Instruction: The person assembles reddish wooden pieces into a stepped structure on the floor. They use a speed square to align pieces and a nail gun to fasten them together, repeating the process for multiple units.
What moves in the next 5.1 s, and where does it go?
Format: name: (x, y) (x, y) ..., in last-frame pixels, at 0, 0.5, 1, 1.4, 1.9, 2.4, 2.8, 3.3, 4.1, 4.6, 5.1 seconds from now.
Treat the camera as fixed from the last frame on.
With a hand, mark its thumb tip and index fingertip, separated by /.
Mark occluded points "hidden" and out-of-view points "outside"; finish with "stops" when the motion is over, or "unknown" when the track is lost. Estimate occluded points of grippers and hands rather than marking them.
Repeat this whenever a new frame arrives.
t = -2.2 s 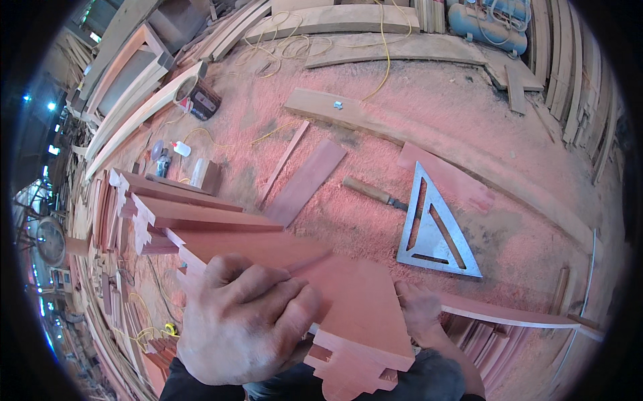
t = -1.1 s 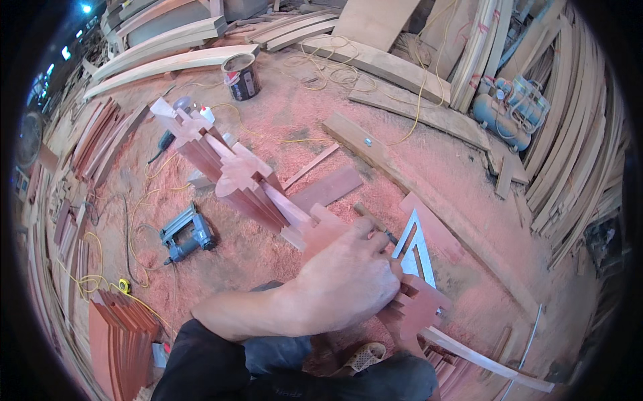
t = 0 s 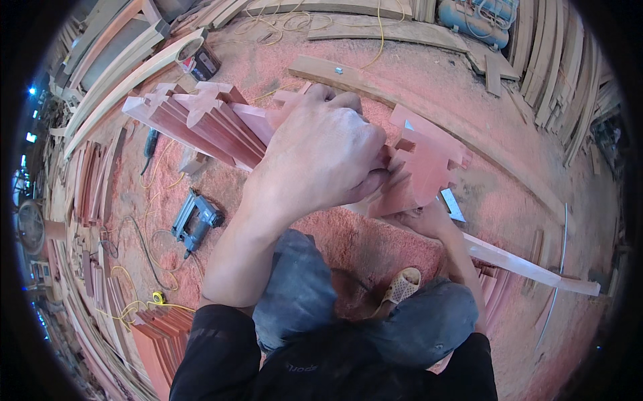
reddish wooden panel assembly with moulded posts: (311, 165) (338, 167) (327, 161) (331, 164) (333, 165) (337, 167) (332, 163) (329, 163) (302, 159) stops
metal speed square: (447, 200) (433, 185) (433, 185) (484, 172) (464, 204) (483, 175) (445, 185) (456, 168) stops
left hand: (364, 174)/(357, 151) (365, 175)/(358, 148) (375, 175)/(371, 153) (374, 174)/(374, 151) (373, 174)/(376, 148) (368, 176)/(368, 152) (371, 177)/(371, 151) (368, 177)/(365, 153) (385, 175)/(371, 160) (387, 170)/(375, 158) (388, 187)/(389, 138)
right hand: (395, 217)/(398, 196) (429, 190)/(439, 177) (436, 192)/(444, 175) (490, 201)/(492, 202) (469, 224)/(471, 224) (499, 191)/(499, 194) (457, 190)/(466, 184) (369, 221)/(380, 190) (369, 210)/(385, 182) stops

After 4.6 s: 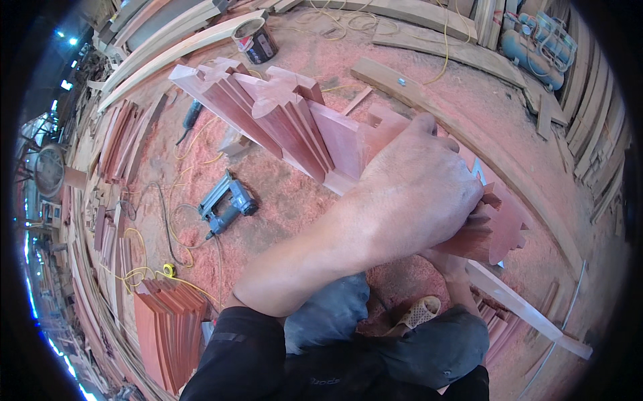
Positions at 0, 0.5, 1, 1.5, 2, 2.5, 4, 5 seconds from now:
reddish wooden panel assembly with moulded posts: (362, 165) (364, 171) (445, 205) (424, 188) (428, 202) (405, 195) (379, 163) (388, 173)
left hand: (457, 210)/(448, 195) (456, 228)/(468, 179) (433, 228)/(486, 181) (430, 238)/(473, 191) (442, 206)/(486, 176) (436, 214)/(481, 178) (474, 209)/(485, 183) (405, 143)/(384, 108)
right hand: (412, 234)/(433, 208) (410, 237)/(433, 211) (484, 244)/(494, 214) (429, 222)/(472, 127) (496, 243)/(533, 164) (414, 252)/(431, 226) (415, 240)/(442, 200) (409, 265)/(431, 236)

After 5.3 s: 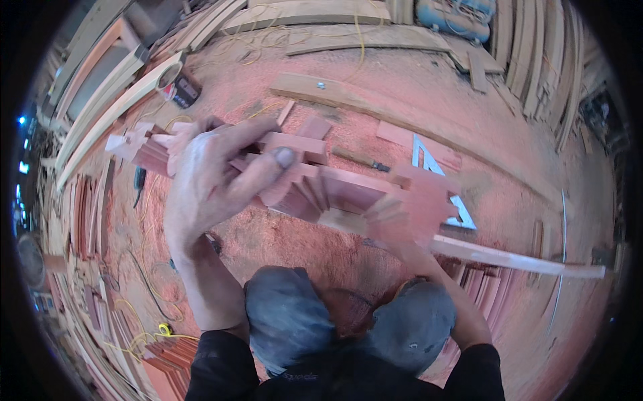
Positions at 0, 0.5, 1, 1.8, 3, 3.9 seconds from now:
reddish wooden panel assembly with moulded posts: (301, 185) (299, 186) (304, 213) (289, 195) (316, 251) (272, 216)
blue pneumatic nail gun: (209, 246) (209, 246) (209, 246) (209, 246) (190, 259) (81, 249)
left hand: (288, 161)/(270, 130) (286, 168)/(265, 142) (282, 151)/(252, 157) (266, 111)/(255, 117) (211, 261)/(202, 250) (74, 253)/(70, 250)
right hand: (369, 255)/(384, 223) (372, 252)/(385, 223) (379, 252)/(393, 226) (375, 231)/(387, 212) (389, 275)/(398, 262) (383, 237)/(385, 230)

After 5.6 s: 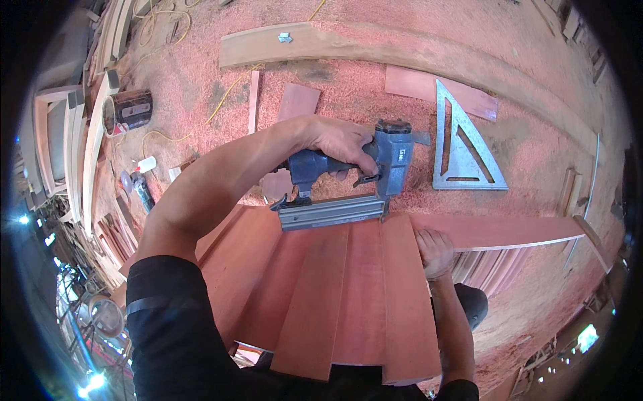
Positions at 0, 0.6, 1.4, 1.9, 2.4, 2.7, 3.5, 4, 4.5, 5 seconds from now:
reddish wooden panel assembly with moulded posts: (321, 286) (319, 282) (294, 192) (305, 183) (316, 233) (319, 296) (317, 304) (333, 301) (332, 296) (329, 298)
metal speed square: (462, 150) (462, 150) (462, 150) (462, 150) (462, 150) (462, 150) (457, 141) (496, 183) (461, 192) (471, 205)
blue pneumatic nail gun: (347, 175) (344, 171) (139, 360) (290, 269) (304, 314) stops
left hand: (379, 177)/(367, 172) (379, 175)/(371, 170) (142, 352)/(128, 341) (294, 264)/(275, 255) (375, 323)/(373, 299) (373, 305)/(365, 290) (362, 312)/(349, 301) (370, 302)/(366, 284) stops
right hand: (410, 250)/(416, 229) (411, 247)/(415, 227) (395, 208)/(406, 188) (387, 222)/(408, 192) (401, 210)/(415, 191) (438, 213)/(436, 196) (482, 158)/(490, 149) (508, 206)/(507, 205) (484, 212)/(483, 209) (483, 225)/(482, 213)

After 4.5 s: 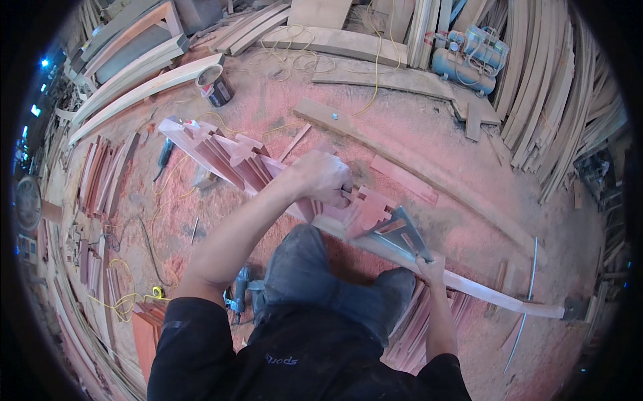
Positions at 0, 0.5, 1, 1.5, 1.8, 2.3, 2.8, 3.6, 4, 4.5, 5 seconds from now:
reddish wooden panel assembly with moulded posts: (316, 200) (314, 200) (313, 198) (314, 196) (313, 196) (314, 199) (317, 194) (312, 196) (310, 193) (319, 182) (315, 164)
metal speed square: (402, 237) (408, 245) (410, 246) (408, 248) (407, 248) (394, 251) (387, 245) (396, 249) (397, 253) (405, 264) (410, 279)
left hand: (340, 201)/(339, 194) (343, 202)/(339, 197) (344, 203)/(338, 198) (349, 207)/(344, 201) (346, 210)/(342, 200) (339, 217)/(336, 199) (354, 216)/(325, 195) (358, 201)/(343, 187) (357, 196)/(346, 187) (360, 196)/(348, 187) (350, 210)/(349, 182)
right hand: (419, 257)/(419, 257) (418, 265)/(417, 257) (416, 264)/(421, 258) (416, 264)/(422, 257) (416, 265)/(421, 257) (413, 266)/(422, 260) (410, 263)/(418, 254) (414, 265)/(422, 256) (413, 266)/(422, 258) (416, 271)/(424, 267) (418, 277)/(421, 266)

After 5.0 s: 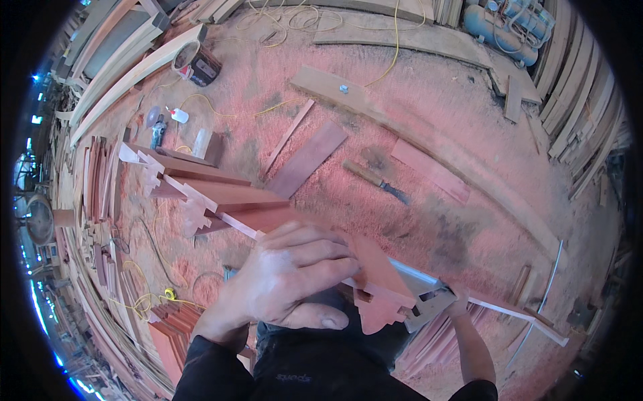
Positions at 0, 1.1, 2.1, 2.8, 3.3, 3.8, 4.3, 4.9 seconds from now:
reddish wooden panel assembly with moulded posts: (296, 241) (295, 250) (290, 254) (322, 226) (291, 249) (290, 260) (294, 255) (252, 211)
metal speed square: (426, 299) (426, 285) (452, 213) stops
blue pneumatic nail gun: (231, 273) (231, 273) (231, 273) (231, 273) (231, 273) (231, 273) (231, 273) (249, 286)
left hand: (343, 331)/(350, 265) (342, 264)/(326, 230) (343, 253)/(329, 235) (366, 243)/(336, 229) (349, 271)/(325, 258) (338, 278)/(331, 256) (235, 288)/(215, 263) (258, 295)/(236, 281)
right hand: (435, 292)/(440, 280) (436, 287)/(441, 277) (439, 246)/(461, 234) (378, 268)/(401, 241) (357, 325)/(445, 298) (352, 303)/(357, 273) (356, 297)/(364, 291) (378, 301)/(377, 281)

